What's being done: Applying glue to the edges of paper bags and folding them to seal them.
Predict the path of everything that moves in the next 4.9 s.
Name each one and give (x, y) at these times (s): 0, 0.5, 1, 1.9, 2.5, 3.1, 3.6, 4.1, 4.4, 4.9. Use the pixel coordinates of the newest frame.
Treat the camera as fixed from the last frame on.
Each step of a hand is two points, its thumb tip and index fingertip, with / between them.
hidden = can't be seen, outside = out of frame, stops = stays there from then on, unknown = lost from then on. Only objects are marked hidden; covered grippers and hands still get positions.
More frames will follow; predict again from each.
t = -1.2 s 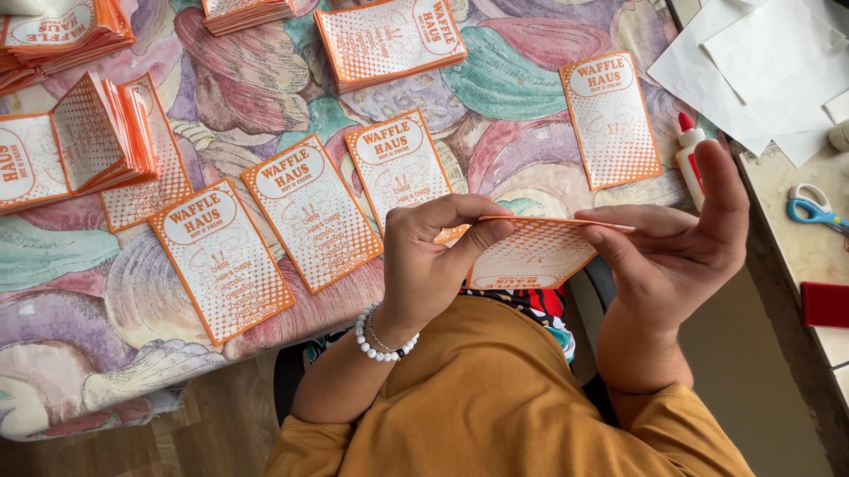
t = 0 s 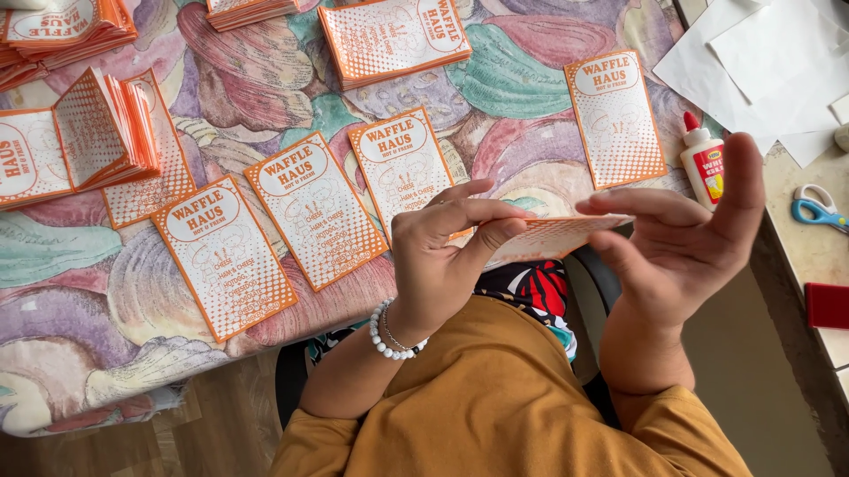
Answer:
orange and white Waffle Haus paper bag: (547, 240) (533, 231) (517, 236) (514, 225) (525, 228) (546, 223) (541, 202) (545, 208) stops
left hand: (519, 222)/(518, 215) (533, 231)/(530, 217) (498, 226)/(501, 213) (538, 231)/(506, 137) (498, 209)/(485, 167) (495, 194)/(497, 188) (456, 188)/(456, 182) (453, 189)/(459, 183) stops
right hand: (592, 240)/(749, 151) (560, 225)/(692, 135) (564, 222)/(669, 122) (570, 219)/(707, 106) (635, 193)/(754, 78) (585, 229)/(625, 109) (624, 179)/(688, 121) (636, 175)/(702, 124) (638, 174)/(703, 124) (639, 170)/(697, 127)

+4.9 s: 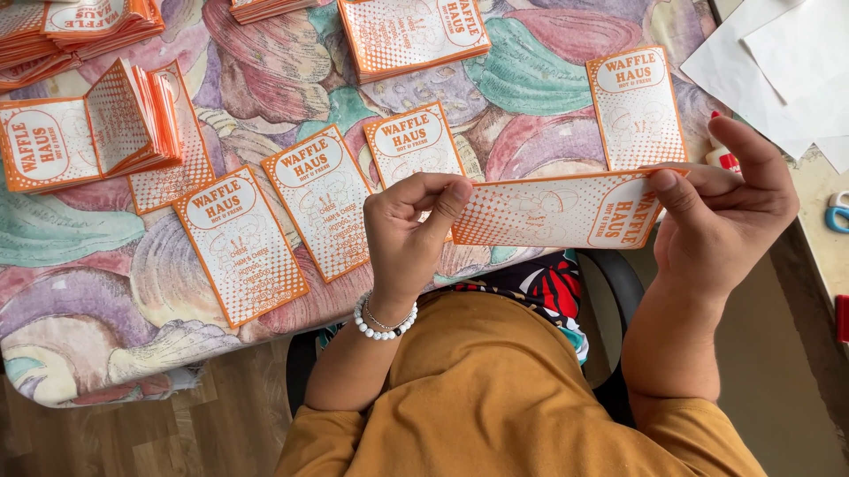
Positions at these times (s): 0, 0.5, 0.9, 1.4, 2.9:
orange and white Waffle Haus paper bag: (560, 209) (552, 199) (517, 196) (522, 200) (528, 215)
left hand: (466, 186)/(467, 187) (473, 188)/(475, 181) (469, 182)/(474, 186) (445, 173)/(447, 182) (434, 191)/(437, 189)
right hand: (657, 173)/(722, 129) (667, 161)/(713, 119) (524, 175)/(529, 176) (605, 203)/(632, 134) (633, 183)/(702, 133)

